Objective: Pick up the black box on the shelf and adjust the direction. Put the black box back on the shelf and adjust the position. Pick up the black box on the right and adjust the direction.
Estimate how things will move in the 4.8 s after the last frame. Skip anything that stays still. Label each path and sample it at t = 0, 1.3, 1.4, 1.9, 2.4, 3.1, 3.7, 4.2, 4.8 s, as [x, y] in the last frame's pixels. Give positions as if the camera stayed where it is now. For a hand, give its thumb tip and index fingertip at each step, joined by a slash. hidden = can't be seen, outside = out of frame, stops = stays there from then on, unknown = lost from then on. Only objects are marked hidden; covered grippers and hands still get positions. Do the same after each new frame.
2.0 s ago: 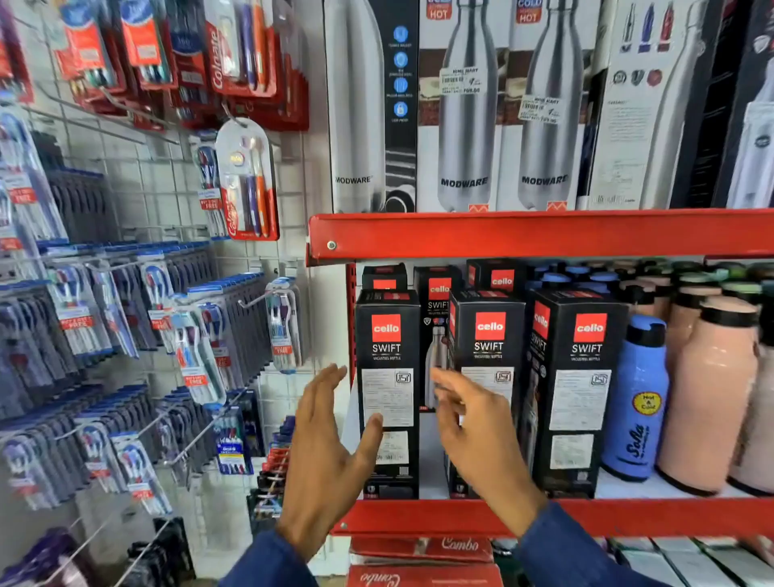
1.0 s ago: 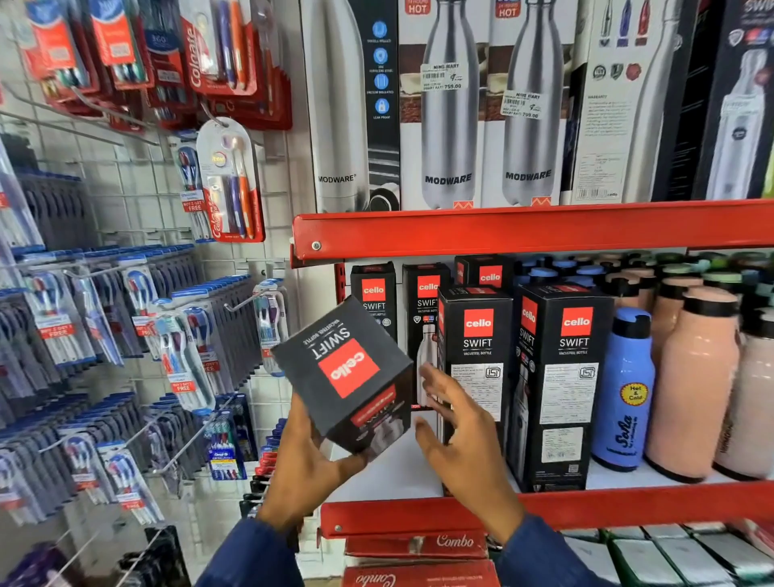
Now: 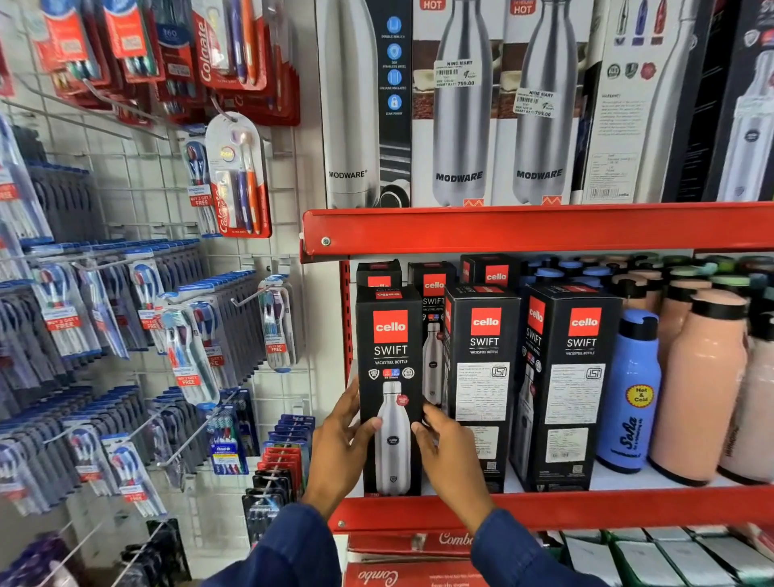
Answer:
black Cello Swift bottle box: [480, 385] [490, 384] [492, 383] [499, 369] [511, 372] [485, 388] [484, 391] [483, 383] [483, 383]
left hand: [380, 422]/[364, 373] [495, 410]/[478, 373] [509, 411]/[471, 378] [515, 437]/[460, 373] [478, 417]/[465, 369] [458, 403]/[444, 361] [470, 403]/[442, 369] [547, 412]/[528, 377] [631, 410]/[559, 374]
right hand: [416, 424]/[409, 399] [529, 424]/[523, 381] [540, 426]/[529, 383] [561, 423]/[570, 375] [536, 423]/[544, 375] [502, 413]/[505, 375] [507, 427]/[514, 390] [617, 429]/[610, 412] [633, 432]/[612, 389]

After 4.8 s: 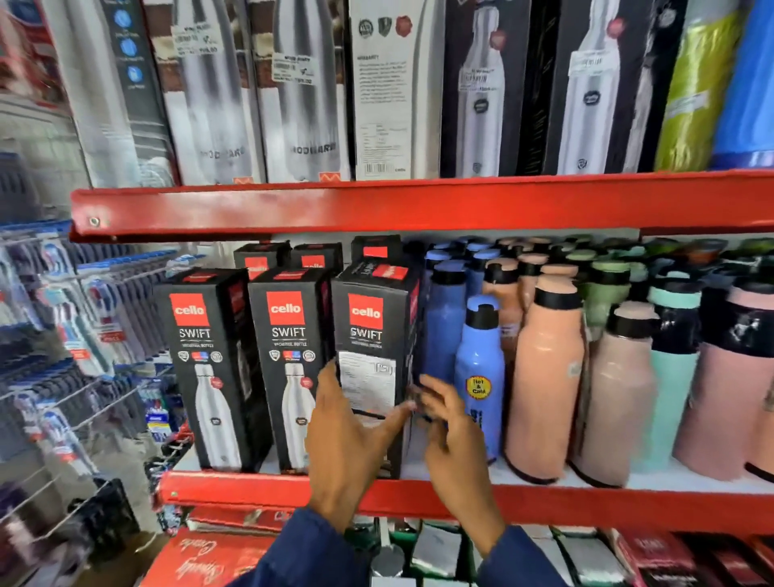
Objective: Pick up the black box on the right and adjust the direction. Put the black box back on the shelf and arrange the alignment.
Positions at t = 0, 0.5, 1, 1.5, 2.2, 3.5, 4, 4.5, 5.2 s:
black Cello Swift bottle box: [376, 363] [393, 337] [381, 366] [384, 370] [384, 371] [377, 376] stops
left hand: [413, 402]/[356, 362] [373, 390]/[353, 327] [357, 390]/[348, 349] [363, 417]/[352, 375] [365, 438]/[350, 393] [359, 450]/[333, 411] [273, 441]/[268, 422] [270, 458]/[265, 422] [271, 459]/[269, 424]
right hand: [440, 424]/[420, 380] [413, 390]/[421, 352] [397, 406]/[405, 373] [400, 416]/[409, 383] [408, 441]/[409, 425] [417, 462]/[422, 441] [314, 461]/[321, 417] [308, 475]/[331, 430] [325, 478]/[334, 434]

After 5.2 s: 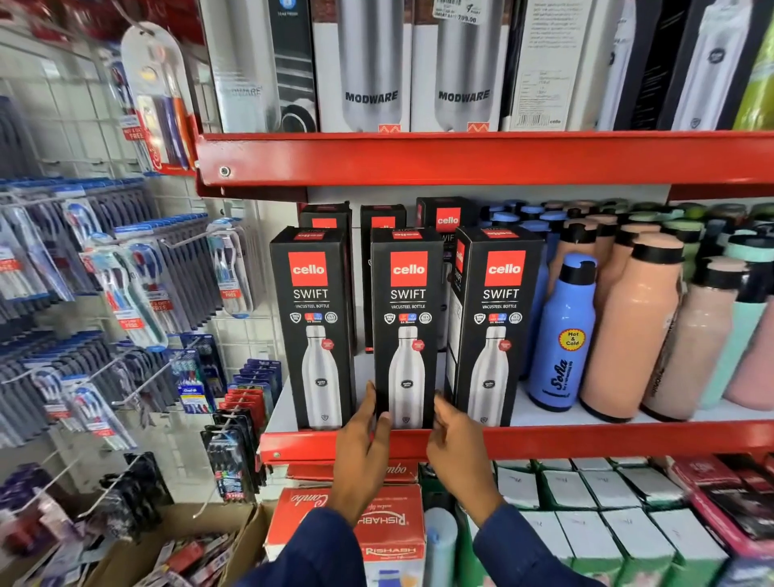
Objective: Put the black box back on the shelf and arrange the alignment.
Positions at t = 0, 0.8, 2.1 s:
left hand: [386, 414]/[370, 383] [311, 432]/[321, 423] [300, 431]/[284, 393]
right hand: [438, 428]/[436, 388] [378, 455]/[380, 411] [343, 442]/[355, 391]

